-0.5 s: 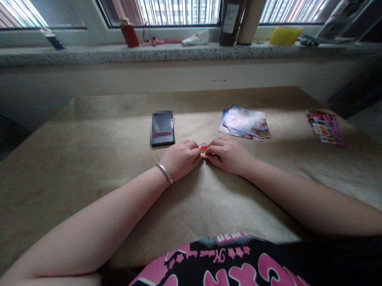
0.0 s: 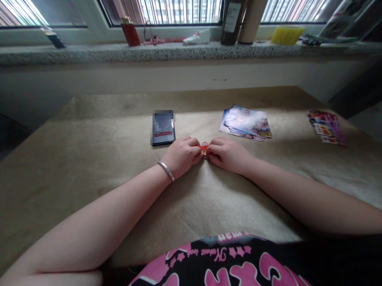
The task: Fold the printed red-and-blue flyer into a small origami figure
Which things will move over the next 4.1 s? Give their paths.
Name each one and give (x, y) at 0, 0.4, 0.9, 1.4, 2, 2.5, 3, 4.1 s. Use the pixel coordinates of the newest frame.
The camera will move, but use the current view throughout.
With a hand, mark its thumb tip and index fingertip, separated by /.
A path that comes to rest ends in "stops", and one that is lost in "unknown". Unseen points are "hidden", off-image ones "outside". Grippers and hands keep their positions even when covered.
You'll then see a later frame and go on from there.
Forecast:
left hand: (203, 153)/(198, 156) (203, 154)/(199, 157) (206, 156)/(201, 158) (202, 157)/(200, 157) (204, 159)/(206, 156) stops

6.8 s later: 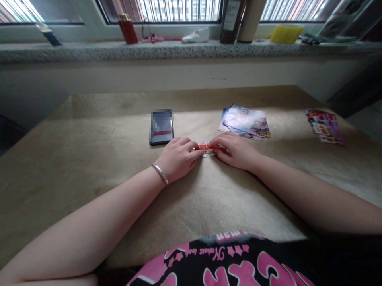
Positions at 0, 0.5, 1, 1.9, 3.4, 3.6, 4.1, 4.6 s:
left hand: (197, 157)/(204, 153) (198, 154)/(198, 152) (197, 152)/(202, 148) (201, 159)/(202, 147) (198, 154)/(202, 153) (201, 155)/(201, 153) (202, 155)/(198, 155) (202, 155)/(196, 155)
right hand: (216, 152)/(210, 149) (217, 151)/(213, 152) (216, 149)/(209, 148) (213, 157)/(207, 156) (211, 155)/(206, 155) (208, 155)/(204, 152) (206, 157)/(203, 154) (204, 157)/(204, 155)

